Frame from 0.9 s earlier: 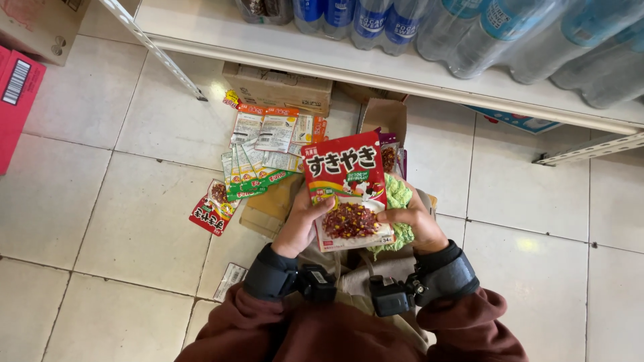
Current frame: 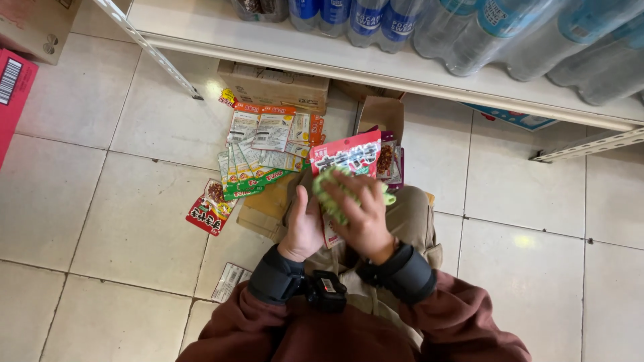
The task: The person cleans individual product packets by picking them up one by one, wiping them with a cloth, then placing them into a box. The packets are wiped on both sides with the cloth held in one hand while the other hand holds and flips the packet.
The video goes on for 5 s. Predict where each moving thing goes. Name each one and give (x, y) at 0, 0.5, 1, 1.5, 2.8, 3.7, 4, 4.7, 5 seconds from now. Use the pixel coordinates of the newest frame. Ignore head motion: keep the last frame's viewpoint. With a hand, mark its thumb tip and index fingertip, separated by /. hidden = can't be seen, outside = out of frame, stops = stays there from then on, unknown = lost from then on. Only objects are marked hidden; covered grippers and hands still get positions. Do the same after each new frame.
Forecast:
red sukiyaki seasoning packet: (345, 176) (327, 176) (330, 182) (337, 156) (366, 114) (370, 154) stops
green cloth: (334, 191) (322, 214) (338, 177) (380, 179) (382, 143) (280, 196) (249, 296) (257, 320) (249, 329)
purple seasoning packet: (230, 283) (230, 283) (230, 283) (230, 283) (230, 283) (230, 283) (230, 283) (221, 338) outside
left hand: (295, 188)/(336, 177) (274, 182)/(321, 169) (297, 182)/(325, 167) (316, 151)/(332, 149) (376, 137)/(371, 139) (198, 239)/(202, 237) (230, 327)/(230, 328) (235, 339)/(232, 339) (224, 352)/(228, 342)
right hand: (331, 210)/(326, 182) (319, 232)/(312, 204) (336, 196)/(337, 165) (371, 171)/(380, 145) (378, 135)/(380, 113) (281, 205)/(270, 186) (238, 280)/(237, 283) (243, 310)/(245, 315) (234, 317)/(235, 322)

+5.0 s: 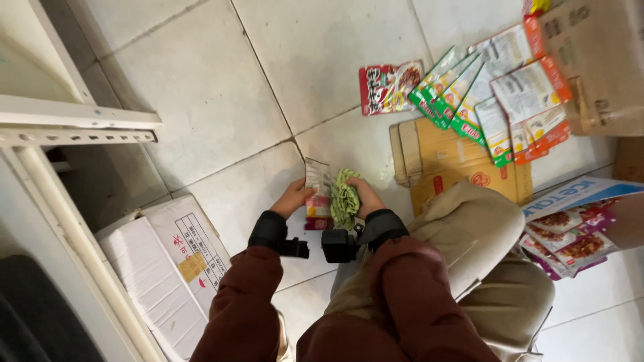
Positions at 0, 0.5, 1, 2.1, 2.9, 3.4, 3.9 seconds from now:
green cloth: (344, 200) (573, 214) outside outside outside outside outside
purple seasoning packet: (318, 193) (520, 194) outside outside outside outside outside
left hand: (315, 187)/(318, 182) (454, 178)/(466, 171) outside outside (641, 323)/(623, 325) outside/(635, 334) outside
right hand: (348, 180)/(341, 181) (586, 207)/(570, 182) outside outside outside outside outside

